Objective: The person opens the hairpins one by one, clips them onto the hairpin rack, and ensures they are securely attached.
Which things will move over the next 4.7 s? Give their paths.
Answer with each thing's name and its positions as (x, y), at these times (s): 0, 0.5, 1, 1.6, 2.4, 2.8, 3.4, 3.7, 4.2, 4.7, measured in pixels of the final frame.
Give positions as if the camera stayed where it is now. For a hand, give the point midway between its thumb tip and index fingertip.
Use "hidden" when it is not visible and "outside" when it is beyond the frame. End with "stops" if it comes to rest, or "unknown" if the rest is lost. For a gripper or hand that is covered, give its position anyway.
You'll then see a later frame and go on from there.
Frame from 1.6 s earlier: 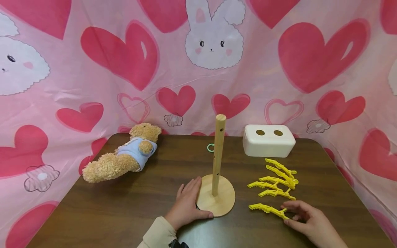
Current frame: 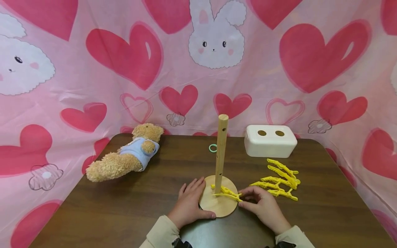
yellow hairpin: (280, 193) (280, 193) (280, 193) (280, 193) (277, 196) (277, 195) (275, 192) (273, 192) (263, 192) (254, 192)
right hand: (240, 200) (232, 200) (239, 197) (270, 195) (296, 198) (293, 203) (292, 202) (290, 203) (281, 204) (273, 204)

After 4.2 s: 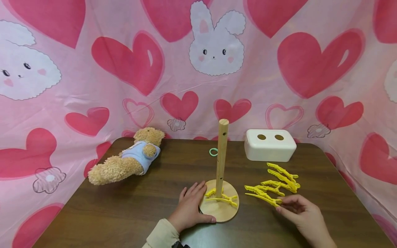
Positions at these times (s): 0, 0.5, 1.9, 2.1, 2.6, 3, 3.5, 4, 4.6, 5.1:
wooden hairpin rack: (220, 180) (220, 180) (220, 180) (219, 179) (221, 175) (228, 172) stops
yellow hairpin: (263, 195) (254, 195) (232, 192) (228, 192) (224, 188) (229, 184) stops
right hand: (281, 207) (273, 207) (249, 203) (246, 202) (241, 195) (243, 189) (259, 183) (277, 189) (278, 197) (279, 188)

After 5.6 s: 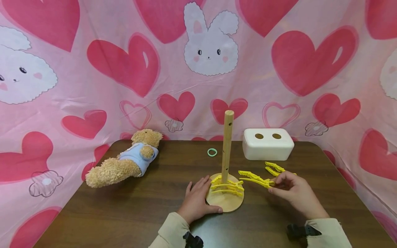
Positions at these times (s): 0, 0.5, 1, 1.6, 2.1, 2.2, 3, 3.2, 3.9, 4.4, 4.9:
yellow hairpin: (256, 179) (247, 178) (242, 180) (235, 179) (231, 179) (230, 179) stops
right hand: (272, 188) (264, 188) (257, 190) (250, 186) (247, 186) (246, 187) (259, 178) (272, 174) (297, 178) (292, 188) (292, 190)

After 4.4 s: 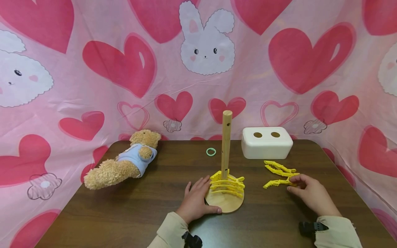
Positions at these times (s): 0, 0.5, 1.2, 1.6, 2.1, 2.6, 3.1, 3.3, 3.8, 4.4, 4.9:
yellow hairpin: (279, 183) (277, 185) (273, 176) (266, 171) (257, 171) (246, 173) (238, 174) (235, 174) (232, 174) (228, 174) (227, 174)
right hand: (291, 186) (291, 188) (288, 181) (282, 178) (274, 178) (262, 181) (255, 180) (252, 180) (249, 179) (244, 180) (247, 175)

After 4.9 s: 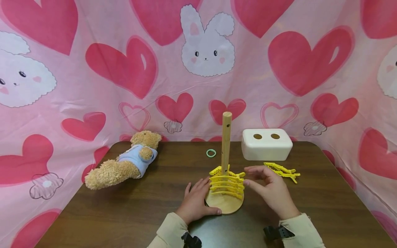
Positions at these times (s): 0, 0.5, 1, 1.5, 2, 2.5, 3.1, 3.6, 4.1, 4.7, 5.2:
yellow hairpin: (283, 174) (283, 174) (282, 173) (280, 175) (277, 176) (270, 177) (264, 171) (256, 166) (237, 169) (227, 169) (228, 170)
right hand: (246, 176) (277, 168) (292, 173) (296, 175) (294, 180) (284, 182) (280, 175) (276, 173) (256, 175) (243, 174) (251, 168)

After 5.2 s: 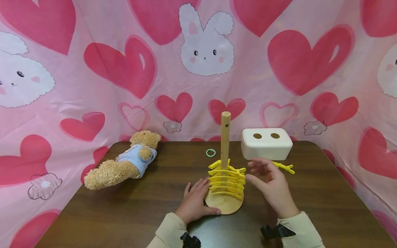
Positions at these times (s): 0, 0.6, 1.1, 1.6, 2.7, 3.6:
yellow hairpin: (280, 165) (280, 165) (278, 166) (279, 165) (256, 159) (230, 163)
right hand: (250, 168) (280, 170) (292, 171) (291, 170) (274, 167) (249, 169)

